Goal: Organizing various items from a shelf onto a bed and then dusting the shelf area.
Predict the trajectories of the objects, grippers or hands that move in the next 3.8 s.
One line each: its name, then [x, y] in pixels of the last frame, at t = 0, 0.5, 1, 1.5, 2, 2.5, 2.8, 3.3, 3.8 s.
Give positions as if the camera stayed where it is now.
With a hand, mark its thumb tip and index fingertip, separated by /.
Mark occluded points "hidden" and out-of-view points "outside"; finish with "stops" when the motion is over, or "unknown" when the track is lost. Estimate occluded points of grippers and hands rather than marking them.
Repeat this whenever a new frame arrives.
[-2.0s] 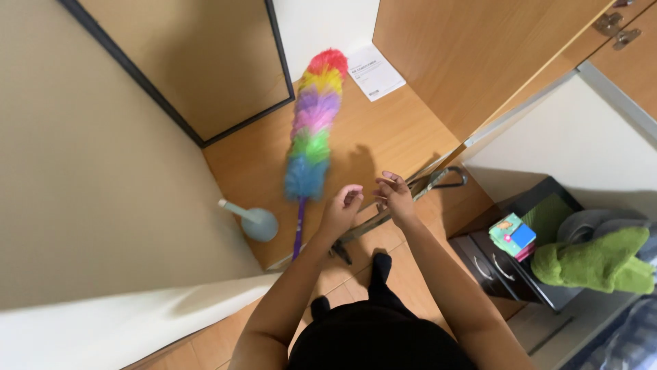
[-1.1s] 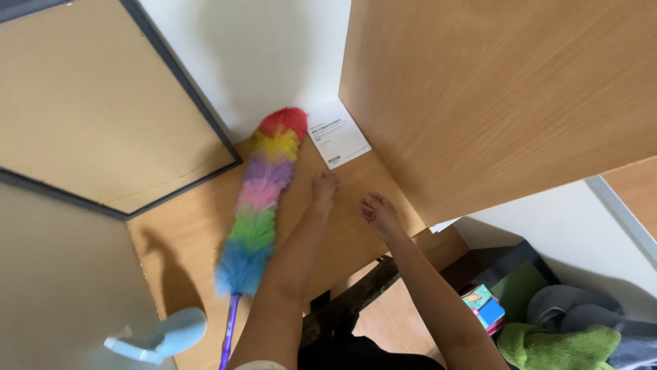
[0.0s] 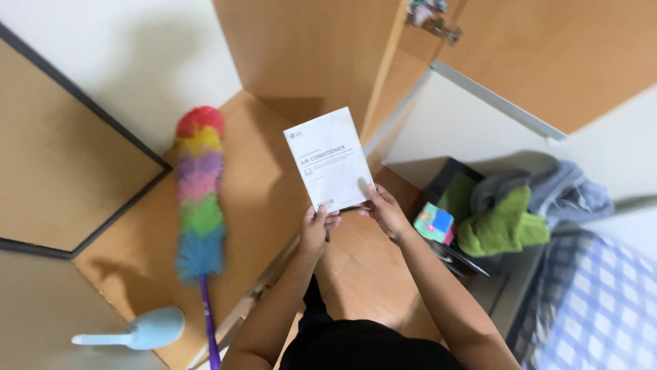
white air conditioner manual: [330, 160] [434, 245] [460, 280] [463, 251] [458, 217] [459, 199] [445, 200] stops
left hand: [322, 207]/[329, 203] [409, 284]/[413, 283] [421, 292]/[423, 294] [435, 266]/[437, 265] [436, 222]/[437, 222] [437, 204]/[436, 203] [426, 213]/[426, 214] [426, 200]/[427, 196] [317, 221]/[311, 217]
right hand: [371, 186]/[360, 188] [453, 289]/[446, 281] [466, 320]/[458, 315] [473, 285]/[473, 280] [475, 241]/[478, 236] [471, 222]/[472, 216] [461, 231]/[461, 226] [444, 207]/[441, 204] [351, 202]/[346, 198]

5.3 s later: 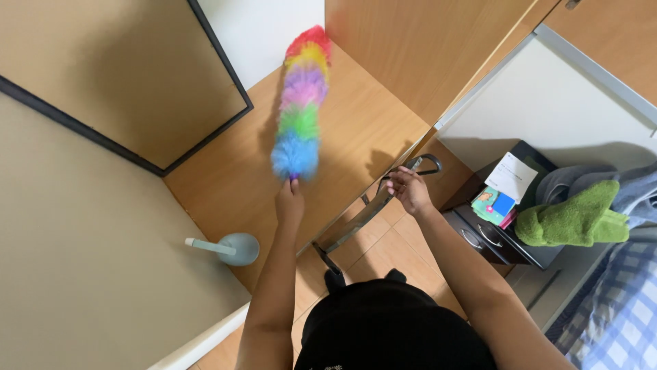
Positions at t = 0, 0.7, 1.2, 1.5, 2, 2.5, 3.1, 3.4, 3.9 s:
rainbow feather duster: [300, 118] [353, 160] [379, 133] [410, 87] [419, 121] [369, 5] [452, 8] outside outside
left hand: [296, 180]/[297, 184] [328, 219]/[325, 219] [350, 240]/[360, 242] [414, 201]/[426, 201] [441, 220]/[450, 220] [394, 112]/[397, 111] [406, 78]/[406, 74] outside outside
right hand: [401, 172]/[400, 167] [424, 196]/[421, 190] [443, 229]/[437, 220] [491, 236]/[485, 226] [520, 229]/[514, 219] [489, 165]/[483, 161] [462, 105]/[457, 99] [465, 97]/[462, 91] [479, 84]/[474, 77]

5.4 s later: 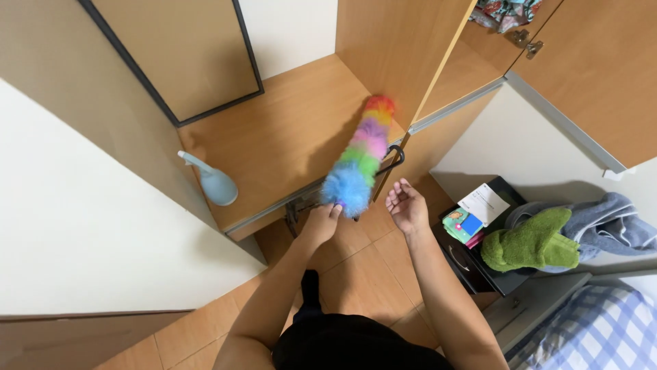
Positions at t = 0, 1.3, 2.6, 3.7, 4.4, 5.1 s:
rainbow feather duster: [360, 160] [334, 135] [298, 153] [279, 170] [299, 114] [309, 101]
light blue spray bottle: [214, 182] [214, 182] [214, 182] [214, 190] [349, 115] [366, 113]
left hand: [340, 205]/[337, 210] [296, 176]/[296, 181] [280, 203]/[273, 216] [260, 217]/[257, 222] [281, 159]/[280, 165] [286, 140]/[281, 148]
right hand: [405, 185]/[402, 180] [391, 113]/[390, 112] [313, 132]/[310, 132] [206, 193]/[197, 180] [346, 98]/[351, 95] [363, 100]/[367, 88]

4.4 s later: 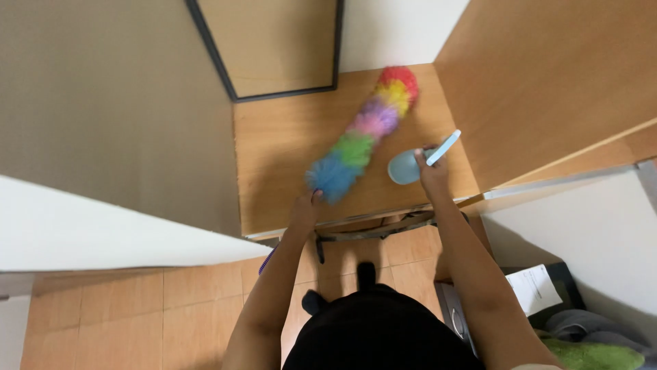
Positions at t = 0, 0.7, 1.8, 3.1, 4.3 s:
rainbow feather duster: [356, 147] [373, 130] [252, 221] [208, 188] [97, 53]
light blue spray bottle: [413, 164] [434, 168] [372, 187] [364, 177] [367, 173]
left hand: [319, 192]/[317, 194] [333, 169]/[324, 172] [257, 297]/[255, 295] [252, 271]/[243, 268] [197, 185]/[215, 181]
right hand: [417, 151]/[425, 147] [436, 158]/[446, 144] [360, 175]/[353, 153] [354, 162]/[351, 142] [360, 156]/[359, 136]

